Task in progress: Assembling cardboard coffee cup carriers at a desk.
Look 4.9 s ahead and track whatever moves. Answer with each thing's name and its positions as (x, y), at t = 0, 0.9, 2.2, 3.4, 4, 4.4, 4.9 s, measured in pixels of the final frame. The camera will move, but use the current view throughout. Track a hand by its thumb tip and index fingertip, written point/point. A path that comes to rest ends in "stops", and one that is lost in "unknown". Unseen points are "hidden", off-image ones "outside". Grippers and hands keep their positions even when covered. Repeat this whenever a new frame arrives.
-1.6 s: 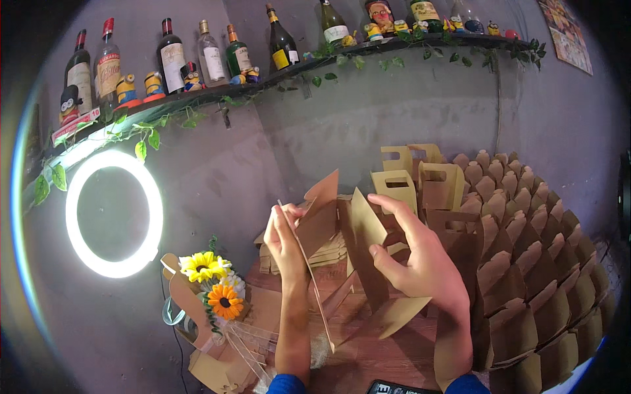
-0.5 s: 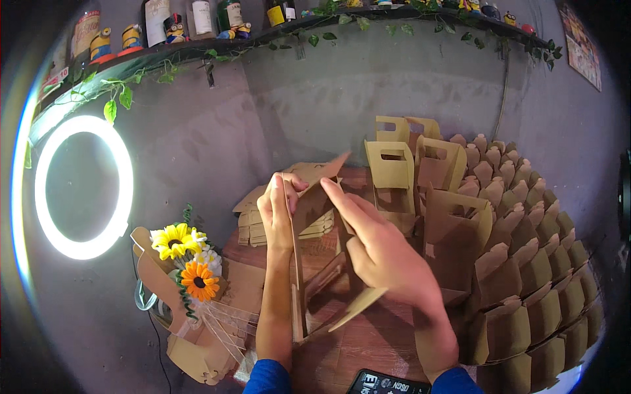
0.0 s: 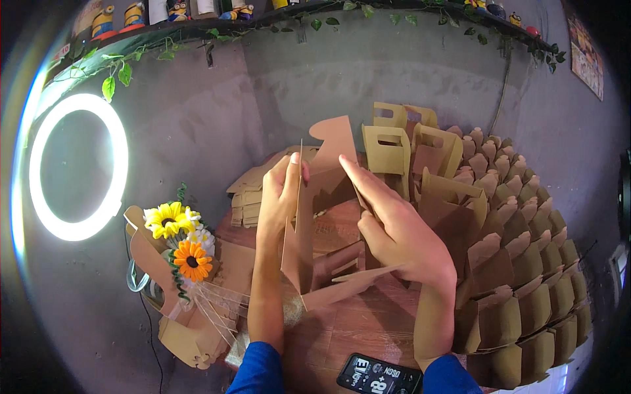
brown cardboard cup carrier: (333, 231) (336, 226) (348, 235) (350, 248) (351, 245) (347, 251) (345, 265)
left hand: (295, 156)/(302, 180) (304, 164)/(303, 178) (341, 197)/(305, 181) (352, 214)/(351, 178) (348, 256)/(358, 217) (338, 251)/(351, 224) (338, 245)/(352, 222)
right hand: (366, 215)/(349, 159) (352, 244)/(334, 204) (368, 216)/(377, 206) (380, 177)/(402, 129) (408, 162)/(426, 127) (398, 167)/(405, 136) (393, 219)/(387, 211)

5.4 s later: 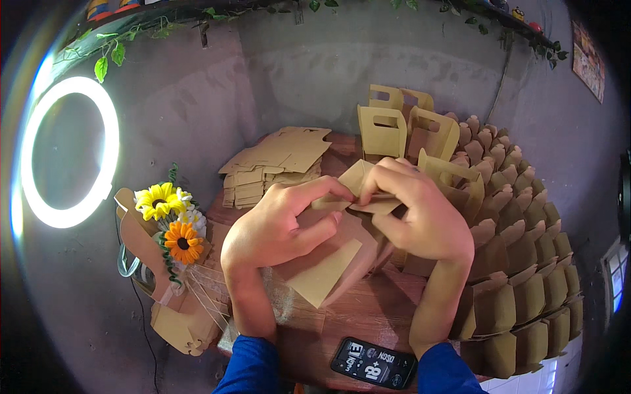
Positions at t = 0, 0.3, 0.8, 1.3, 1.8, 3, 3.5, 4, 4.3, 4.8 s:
brown cardboard cup carrier: (337, 241) (340, 230) (304, 125) (331, 94) (354, 207) (411, 207) stops
brown cardboard cup carrier: (277, 151) (277, 151) (277, 151) (277, 151) (277, 151) (277, 151) (277, 151) (279, 145) (286, 140) (295, 121)
left hand: (331, 221)/(346, 198) (325, 209)/(331, 185) (221, 138)/(209, 116) (263, 136)/(258, 115) (355, 212)/(340, 173) (346, 206)/(347, 189) (307, 178)/(302, 158) (290, 167)/(290, 163) (276, 150)/(274, 150) (268, 128)/(270, 128)
right hand: (376, 211)/(371, 200) (356, 230)/(340, 192) (396, 202)/(387, 173) (358, 177)/(368, 152) (370, 233)/(376, 228) (386, 292)/(400, 254) (372, 291)/(382, 252) (367, 287)/(378, 245) (368, 288)/(378, 246) (353, 261)/(363, 220)

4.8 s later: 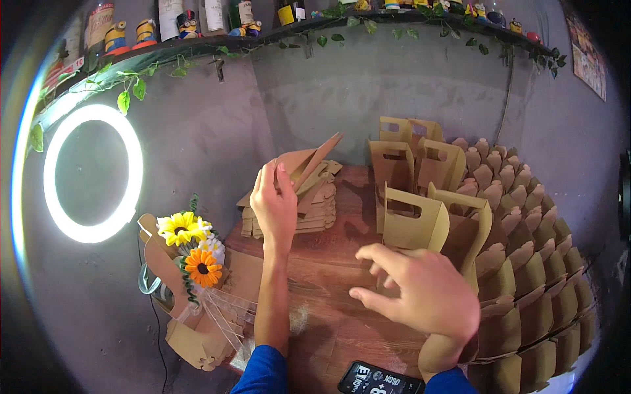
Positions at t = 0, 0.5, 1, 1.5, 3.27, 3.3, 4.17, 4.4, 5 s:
brown cardboard cup carrier: (301, 169) (316, 208) (338, 244) (332, 265) (308, 273) (307, 276) (318, 262) stops
left hand: (282, 165)/(284, 165) (297, 172)/(300, 167) (366, 237)/(330, 158) (317, 198)/(335, 213) (278, 192)/(311, 225) (278, 195)/(311, 225) (310, 185)/(312, 210) (312, 182)/(311, 205) (295, 170)/(297, 193)
right hand: (358, 291)/(369, 253) (318, 224)/(327, 209) (386, 181)/(357, 198) (369, 210)/(359, 221) (341, 219)/(352, 231) (342, 221)/(354, 233) (340, 242)/(373, 245) (352, 250)/(354, 239) (337, 281)/(313, 220)

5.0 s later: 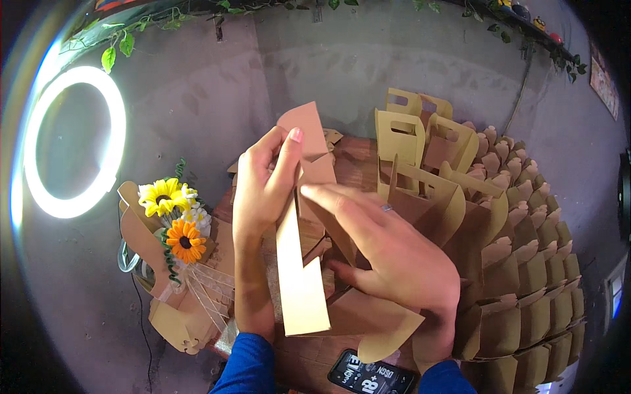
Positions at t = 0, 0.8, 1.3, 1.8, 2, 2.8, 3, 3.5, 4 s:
brown cardboard cup carrier: (325, 246) (324, 245) (326, 239) (327, 233) (319, 236) (349, 232) (345, 238) (354, 249) (353, 256)
left hand: (294, 131)/(294, 159) (327, 165)/(298, 167) (331, 178)/(323, 169) (344, 192)/(321, 190) (327, 199)/(301, 202) (360, 185)/(351, 190) (372, 191)/(357, 192) (371, 212)/(362, 234) (374, 264)/(365, 242)
right hand: (336, 264)/(314, 191) (420, 330)/(403, 304) (382, 249)/(399, 227) (397, 186)/(422, 164) (402, 211)/(427, 173) (391, 192)/(390, 181) (366, 199)/(368, 183) (364, 178)/(383, 124) (398, 156)/(392, 128)

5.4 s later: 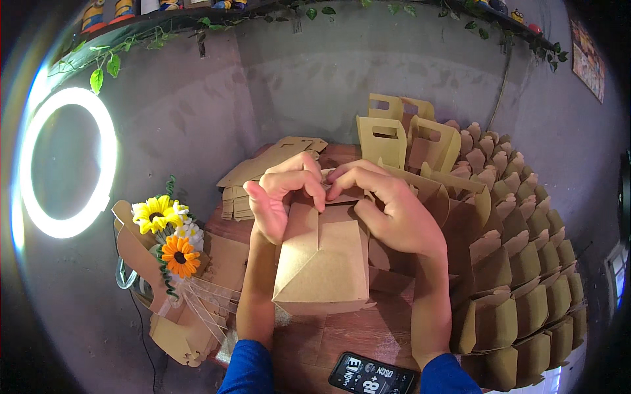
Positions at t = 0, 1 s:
brown cardboard cup carrier: (323, 241) (256, 248)
left hand: (231, 185)/(315, 211) (160, 152)/(224, 180)
right hand: (357, 204)/(337, 196) (305, 251)/(273, 173)

